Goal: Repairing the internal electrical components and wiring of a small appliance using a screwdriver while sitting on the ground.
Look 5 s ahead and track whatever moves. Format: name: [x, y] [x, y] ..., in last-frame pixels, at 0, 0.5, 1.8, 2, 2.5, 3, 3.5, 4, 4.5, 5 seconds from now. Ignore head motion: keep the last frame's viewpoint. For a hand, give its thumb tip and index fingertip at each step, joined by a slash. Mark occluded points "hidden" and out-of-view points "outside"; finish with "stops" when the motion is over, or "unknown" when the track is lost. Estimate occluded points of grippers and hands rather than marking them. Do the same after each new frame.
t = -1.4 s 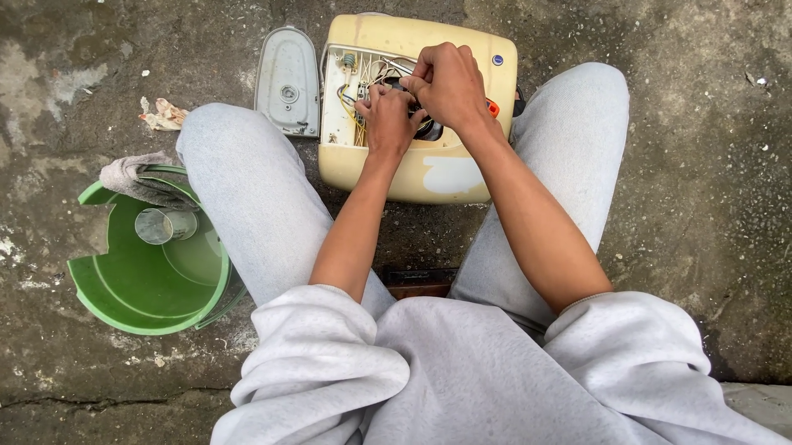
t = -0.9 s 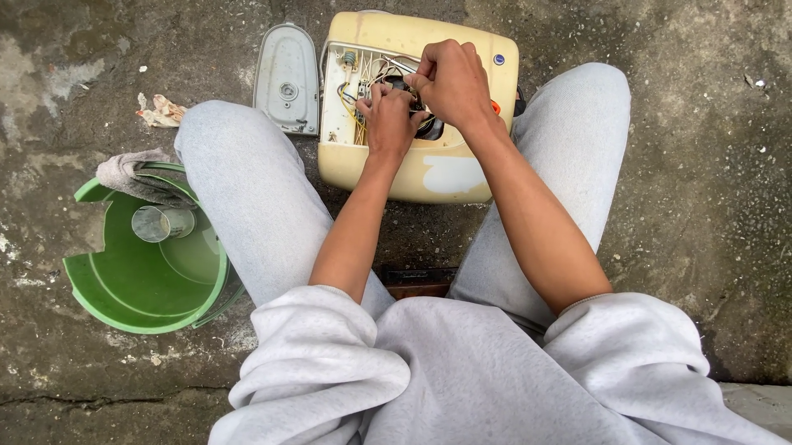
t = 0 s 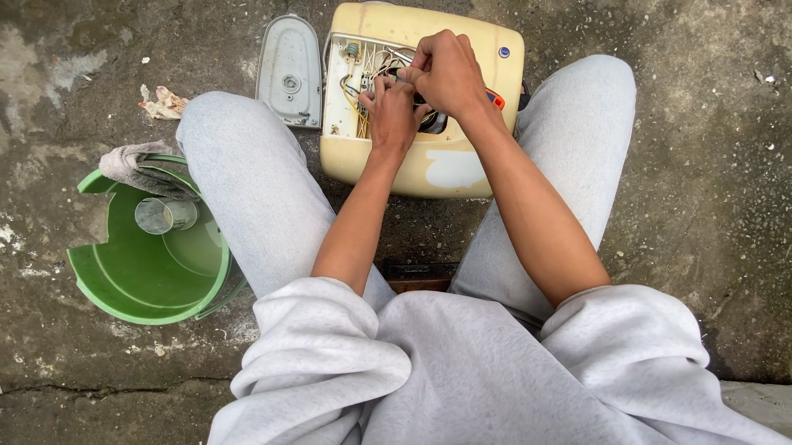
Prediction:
right hand: [404, 71]/[417, 80] [399, 75]/[415, 82] [407, 56]/[422, 64] [408, 58]/[423, 66] [401, 80]/[415, 85] [407, 69]/[420, 79] [409, 66]/[420, 70] stops

